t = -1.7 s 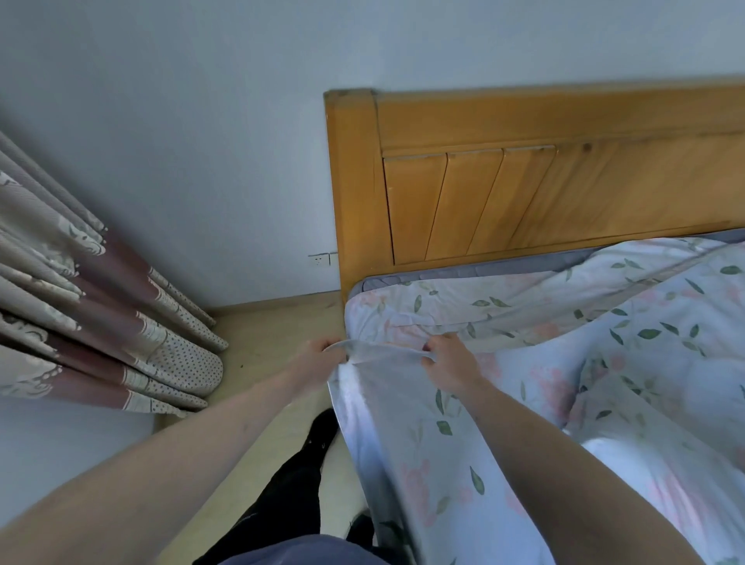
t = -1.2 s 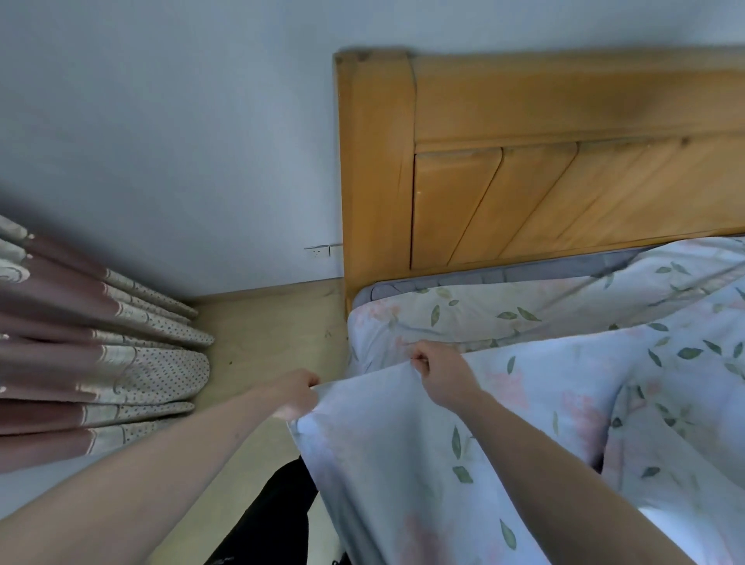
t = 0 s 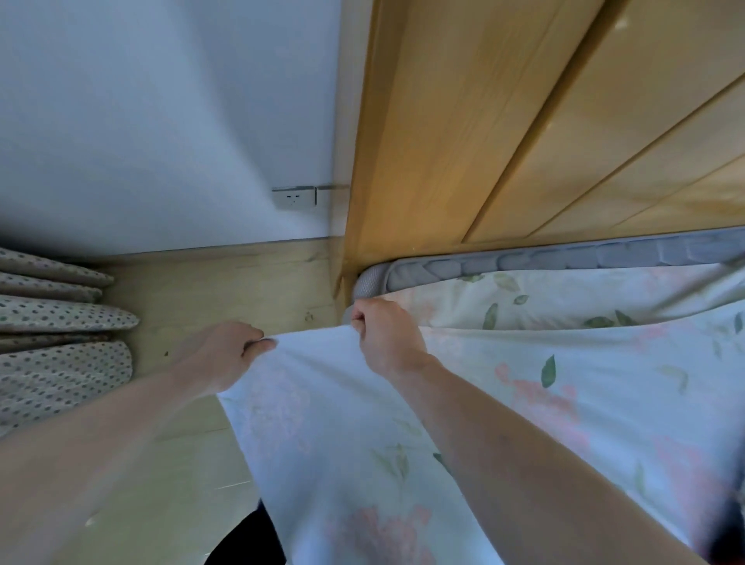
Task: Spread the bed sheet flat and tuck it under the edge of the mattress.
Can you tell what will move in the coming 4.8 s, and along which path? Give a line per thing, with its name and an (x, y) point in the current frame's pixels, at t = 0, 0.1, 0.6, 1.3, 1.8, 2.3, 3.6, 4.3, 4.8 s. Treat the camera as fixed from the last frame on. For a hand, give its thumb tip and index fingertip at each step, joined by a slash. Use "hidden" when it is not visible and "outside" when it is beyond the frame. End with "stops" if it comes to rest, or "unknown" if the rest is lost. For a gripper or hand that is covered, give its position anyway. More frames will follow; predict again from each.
floral bed sheet: (524, 390) (516, 396) (552, 451) (592, 433) (560, 433) (526, 425) (463, 414) (540, 443) (581, 504)
left hand: (271, 337)/(240, 358) (269, 341)/(246, 362) (383, 366)/(362, 358) (385, 314)/(380, 330) (371, 316)/(362, 328) (357, 308)/(336, 324) (323, 308)/(303, 318) (371, 469)/(360, 462) (355, 482)/(347, 494)
right hand: (367, 323)/(357, 327) (373, 328)/(364, 327) (516, 360)/(516, 334) (551, 311)/(553, 317) (529, 310)/(522, 312) (513, 305)/(504, 304) (439, 289)/(433, 294) (401, 546)/(425, 524) outside

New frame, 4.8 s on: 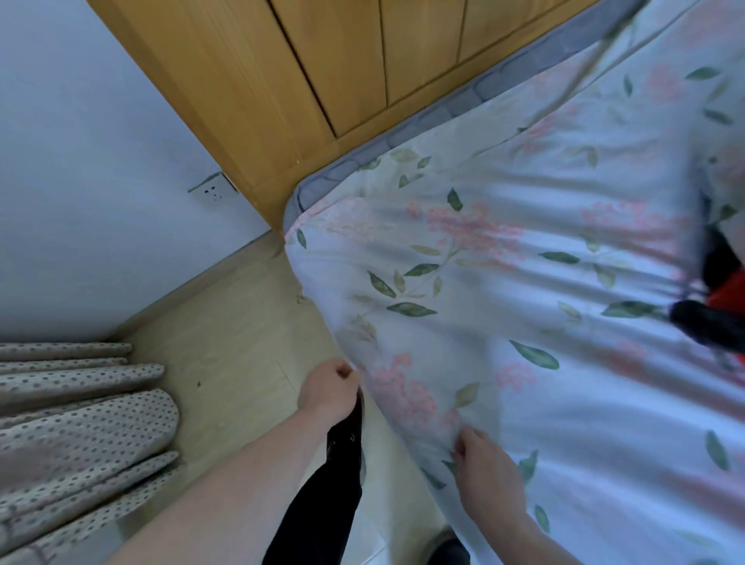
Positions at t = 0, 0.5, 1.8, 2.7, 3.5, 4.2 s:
floral bed sheet: (547, 291) (592, 368) (662, 486) outside outside outside
left hand: (352, 375)/(350, 387) (403, 472)/(397, 471) (434, 486)/(426, 494) outside outside outside
right hand: (463, 455)/(464, 459) (481, 539)/(495, 508) outside outside outside outside

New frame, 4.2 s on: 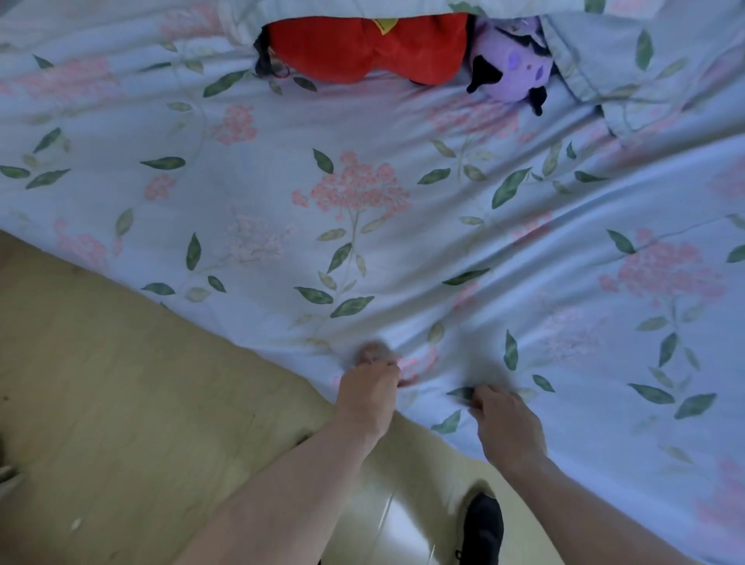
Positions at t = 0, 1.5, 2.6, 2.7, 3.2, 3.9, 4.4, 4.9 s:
floral bed sheet: (419, 233) (544, 278) (711, 323) (713, 329) outside outside outside outside
left hand: (381, 383)/(390, 376) (502, 466)/(513, 459) (686, 520)/(682, 495) (682, 518)/(688, 511) outside/(731, 542) outside outside outside
right hand: (475, 401)/(477, 405) (636, 503)/(640, 513) outside outside outside outside outside outside

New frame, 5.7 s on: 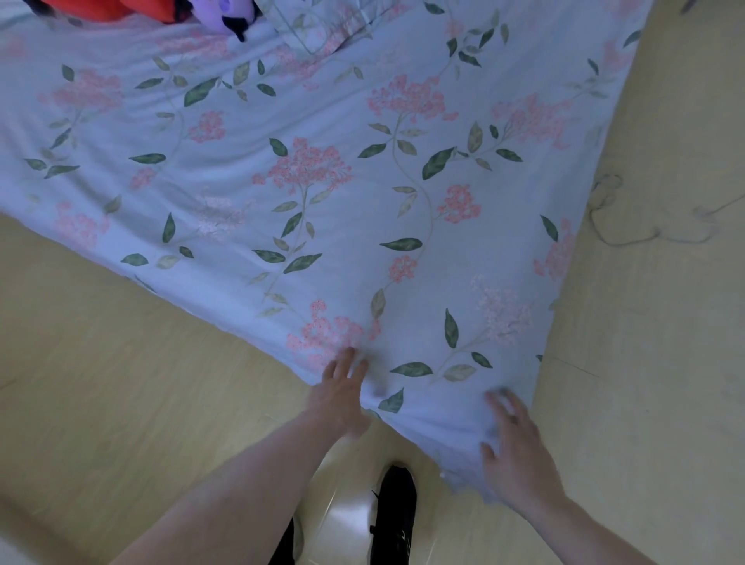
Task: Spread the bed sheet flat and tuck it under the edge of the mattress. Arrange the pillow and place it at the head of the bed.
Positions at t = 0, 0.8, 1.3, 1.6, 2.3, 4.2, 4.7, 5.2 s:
floral bed sheet: (361, 192) (361, 192) (361, 192) (361, 192) (361, 192) (361, 192) (361, 192) (108, 37)
left hand: (360, 406)/(361, 351) outside/(24, 351) outside outside outside outside outside outside
right hand: (489, 445)/(495, 402) (204, 363)/(215, 321) outside outside outside outside outside outside

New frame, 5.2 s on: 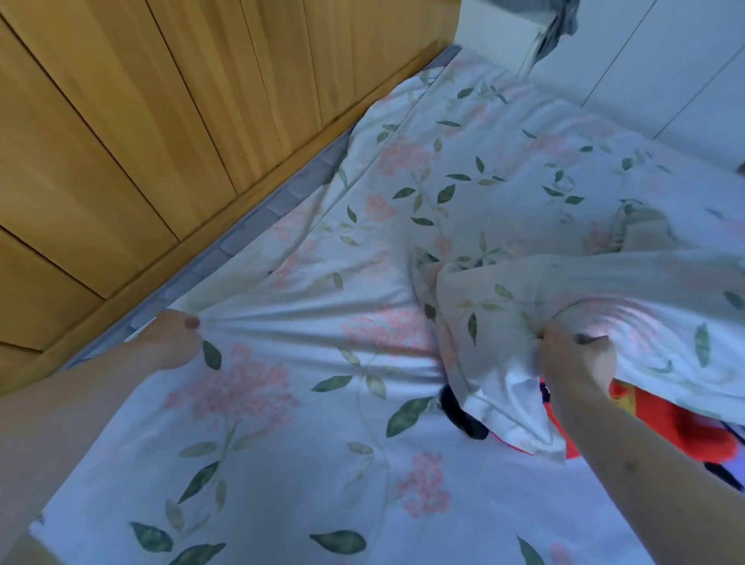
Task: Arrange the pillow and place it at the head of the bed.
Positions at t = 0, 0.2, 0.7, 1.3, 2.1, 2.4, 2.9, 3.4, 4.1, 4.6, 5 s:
floral bed sheet: (390, 315) (394, 351) (254, 460) stops
floral pillow: (605, 326) (591, 313) (348, 388) (355, 267) (313, 295) (318, 285) (310, 283) (318, 286) (318, 286) (318, 286) (323, 277)
left hand: (194, 341)/(194, 329) (225, 333)/(211, 315) (318, 318)/(310, 341) (312, 209)/(315, 147) (290, 369)/(253, 311) (282, 328)/(219, 369) (264, 344)/(209, 332) (289, 500)/(284, 471) outside (314, 442)/(296, 372) (267, 453)/(250, 397)
right hand: (547, 330)/(554, 342) (555, 287)/(560, 299) (449, 410)/(461, 394) (437, 294)/(441, 283) (408, 412)/(426, 381) (508, 439)/(520, 452) (515, 443)/(547, 461) (496, 562)/(524, 522) outside (363, 399)/(369, 346) (365, 333)/(392, 317)

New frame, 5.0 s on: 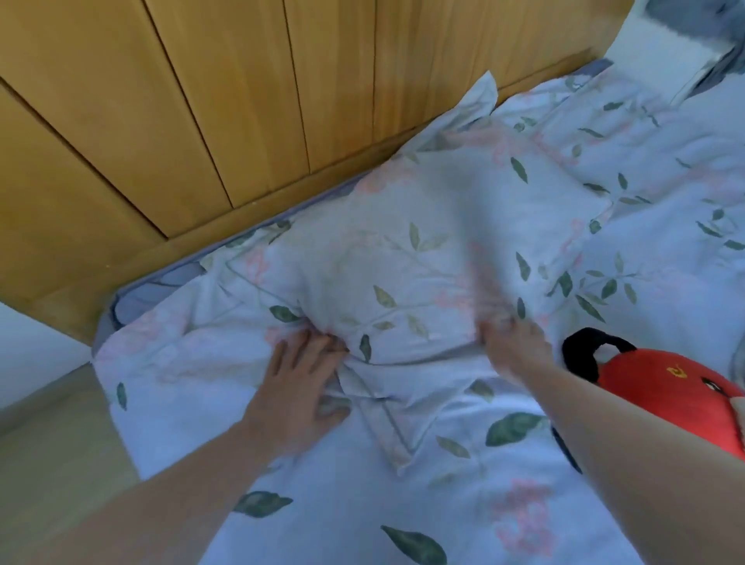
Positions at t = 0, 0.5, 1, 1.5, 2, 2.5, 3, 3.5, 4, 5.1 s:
floral pillow: (431, 250) (423, 260) (413, 233) (392, 243) (394, 257) (410, 266) (414, 230) (405, 231) (381, 216) (517, 204)
left hand: (351, 410)/(344, 346) (316, 354)/(280, 320) (316, 362)/(278, 338) (317, 357)/(279, 334) (314, 358)/(280, 334) (315, 355)/(280, 335) (317, 355)/(282, 322) (316, 357)/(282, 324) (318, 353)/(283, 320) outside/(279, 563)
right hand: (478, 315)/(503, 309) (388, 235)/(400, 206) (339, 181)/(345, 156) (351, 183)/(352, 152) (415, 173)/(431, 149) (476, 186)/(503, 175) (403, 222)/(409, 198) (412, 149)/(417, 165) (375, 204)/(383, 182) outside

